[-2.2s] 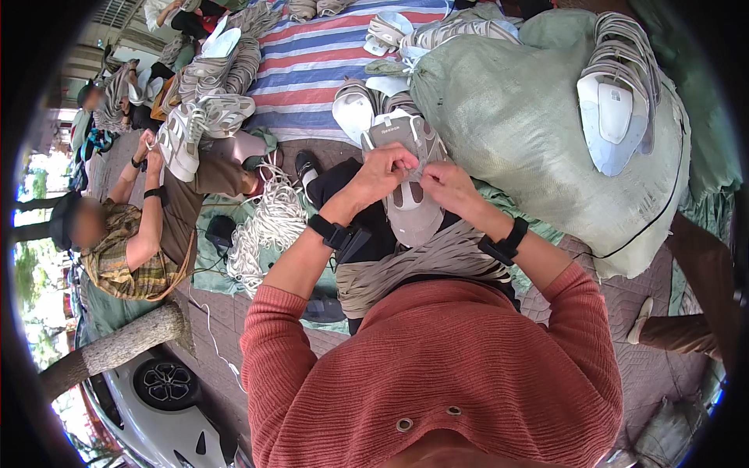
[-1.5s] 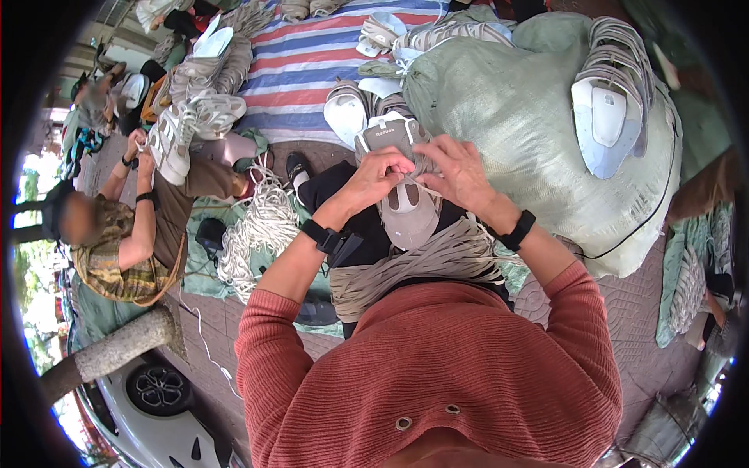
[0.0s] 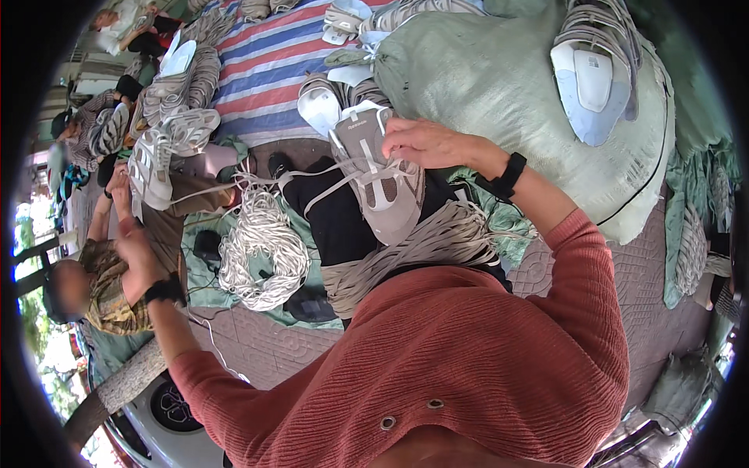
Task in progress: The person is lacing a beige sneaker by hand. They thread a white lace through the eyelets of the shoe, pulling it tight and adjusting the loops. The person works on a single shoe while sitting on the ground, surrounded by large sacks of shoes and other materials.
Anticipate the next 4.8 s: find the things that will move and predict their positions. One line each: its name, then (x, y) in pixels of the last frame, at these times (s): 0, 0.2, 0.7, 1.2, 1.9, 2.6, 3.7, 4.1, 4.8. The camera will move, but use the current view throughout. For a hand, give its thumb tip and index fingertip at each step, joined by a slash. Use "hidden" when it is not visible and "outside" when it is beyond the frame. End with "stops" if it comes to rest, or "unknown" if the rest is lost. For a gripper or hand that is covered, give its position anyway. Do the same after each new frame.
beige sneaker upper: (380, 175) (384, 176) (387, 175) (384, 174) (383, 173) (384, 172) (354, 190) (383, 168) (391, 180)
off-white flat shoelace: (334, 174) (348, 176) (390, 167) (386, 165) (361, 165) (305, 162) (355, 188) (383, 165) (375, 170)
left hand: (132, 225)/(124, 217) (263, 172)/(254, 146) (372, 174)/(370, 156) (372, 172)/(366, 154) (318, 134)/(321, 129) (176, 162)/(190, 167) (199, 317)/(198, 310) (338, 178)/(339, 175) (353, 179)/(353, 186)
right hand: (399, 153)/(391, 154) (408, 150)/(393, 152) (418, 167)/(414, 156) (422, 168)/(413, 168) (399, 153)/(383, 143) (367, 169)/(345, 158) (684, 86)/(678, 73) (531, 38)/(516, 36) (366, 165)/(357, 164)

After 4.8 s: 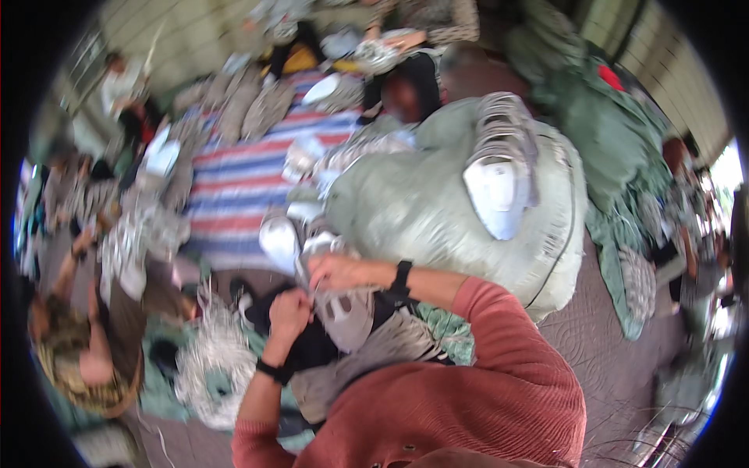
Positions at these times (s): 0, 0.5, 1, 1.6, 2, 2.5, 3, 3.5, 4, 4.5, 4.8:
off-white flat shoelace: (326, 294) (323, 287) (319, 288) (331, 294) (335, 283) (336, 280) (339, 278) (346, 267) (336, 282) stops
left hand: (309, 302)/(308, 308) (309, 295)/(312, 302) (306, 288)/(298, 271) (314, 301)/(301, 288) (320, 305)/(315, 301) (299, 293)/(296, 305) (306, 302)/(302, 295) (323, 282)/(318, 271) (323, 290)/(321, 293) (325, 277)/(318, 272) (337, 271)/(329, 270)
right hand: (319, 289)/(312, 288) (315, 291)/(308, 287) (312, 289)/(304, 286) (319, 288)/(316, 287) (379, 158)/(367, 160) (358, 208)/(349, 208) (331, 242)/(336, 243) (365, 210)/(361, 212) (347, 289)/(340, 284) (353, 283)/(351, 280) (351, 281)/(348, 279)

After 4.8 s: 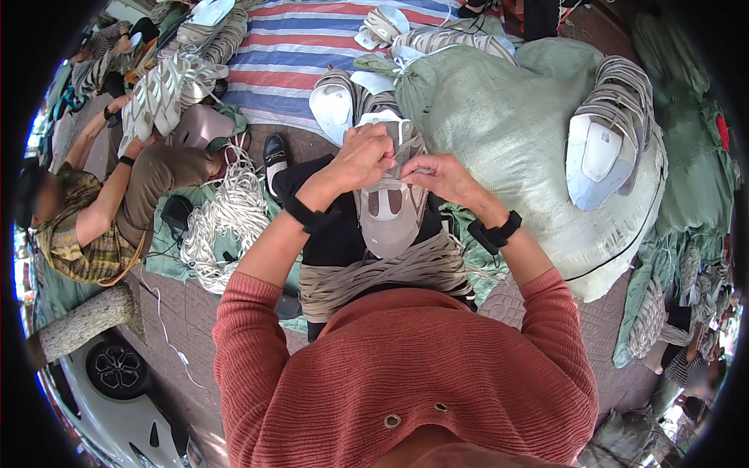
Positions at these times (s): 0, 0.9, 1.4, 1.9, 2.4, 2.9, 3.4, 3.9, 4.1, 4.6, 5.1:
off-white flat shoelace: (394, 175) (372, 178) (390, 181) (394, 177) (315, 165) (342, 172) (377, 175) (374, 168) (370, 166) (342, 163) (373, 173)
left hand: (395, 162)/(386, 158) (316, 180)/(309, 183) (383, 170)/(389, 162) (384, 171)/(388, 166) (71, 183)/(65, 187) (171, 153)/(159, 140) (367, 175)/(367, 165) (347, 141)/(343, 136) (328, 138)/(317, 140) (175, 141)/(185, 132) (129, 267)/(129, 256)
right hand: (408, 179)/(405, 175) (408, 177)/(412, 175) (395, 175)/(397, 174) (399, 180)/(398, 154) (400, 170)/(404, 162) (408, 173)/(408, 168) (403, 195)/(398, 189) (410, 173)/(413, 165) (414, 173)/(414, 167) (367, 184)/(364, 173) (583, 82)/(577, 67)

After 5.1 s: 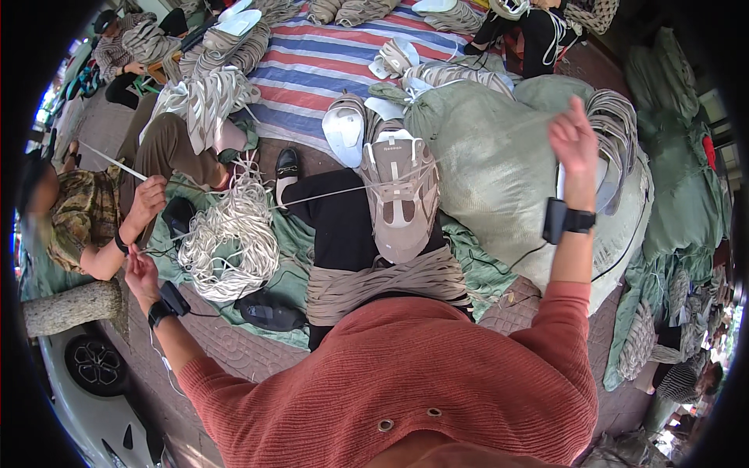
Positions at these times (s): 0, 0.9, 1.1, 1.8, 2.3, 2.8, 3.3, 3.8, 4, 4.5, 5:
off-white flat shoelace: (392, 184) (399, 187) (393, 187) (389, 190) (424, 174) (426, 179) (380, 187) (402, 186) stops
left hand: (129, 253)/(130, 243) (362, 188)/(362, 186) (363, 186)/(363, 186) (366, 197)/(364, 185) (366, 183)/(363, 193) (396, 178)/(395, 168) (245, 201)/(253, 211) (386, 173)/(384, 168) (394, 180)/(393, 173) (394, 185)/(399, 176) (400, 184)/(409, 176)
right hand: (575, 112)/(570, 99) (500, 125)/(491, 120) (395, 161)/(390, 162) (388, 185)/(383, 180) (601, 93)/(595, 78) (556, 115)/(549, 115) (424, 174)/(425, 190) (428, 181)/(424, 183) (423, 180)/(423, 185) (420, 191)/(420, 194) (420, 190)/(427, 200)

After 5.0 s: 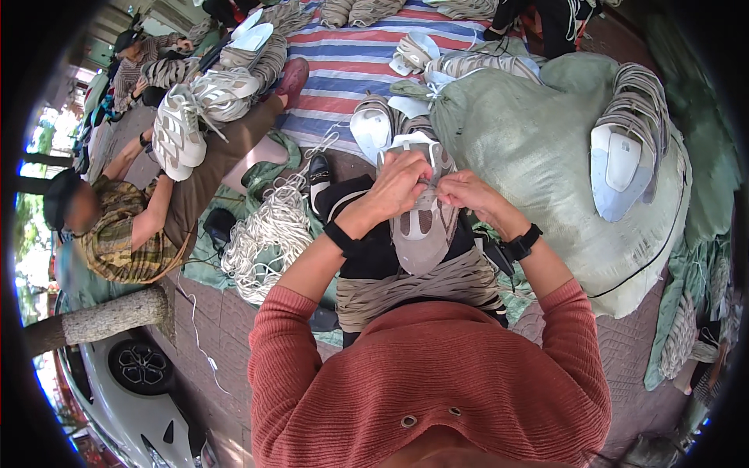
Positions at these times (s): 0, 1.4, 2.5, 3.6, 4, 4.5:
off-white flat shoelace: (427, 187) (375, 183) (362, 191) (430, 185) (411, 185) (406, 190)
left hand: (421, 187)/(428, 179) (94, 199)/(93, 216) (149, 235)/(149, 240) (386, 185)/(385, 183) (388, 187)/(386, 185) (377, 188)/(378, 189)
right hand: (442, 191)/(450, 201) (442, 179)/(444, 174) (385, 217)/(383, 215) (464, 138)/(460, 136) (403, 172)/(400, 169) (404, 181)/(400, 176)

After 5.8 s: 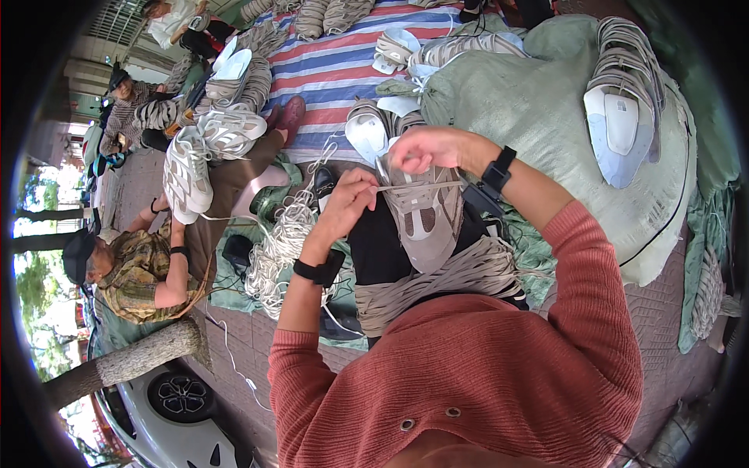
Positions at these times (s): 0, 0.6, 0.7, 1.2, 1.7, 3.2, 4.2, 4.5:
off-white flat shoelace: (415, 187) (460, 154) (458, 155) (409, 189) (410, 196) (423, 182) stops
left hand: (374, 193)/(369, 205) (387, 188)/(394, 175) (387, 188)/(393, 175) (379, 172)/(380, 162) (391, 191)/(391, 183) (403, 158)/(402, 158) (417, 179)/(419, 171) (423, 181)/(422, 173)
right hand: (399, 158)/(405, 166) (656, 54)/(651, 47) (652, 54)/(647, 48) (416, 169)/(414, 170) (422, 198)/(425, 193) (456, 151)/(446, 151) (430, 173)/(435, 176) (433, 181)/(419, 149)

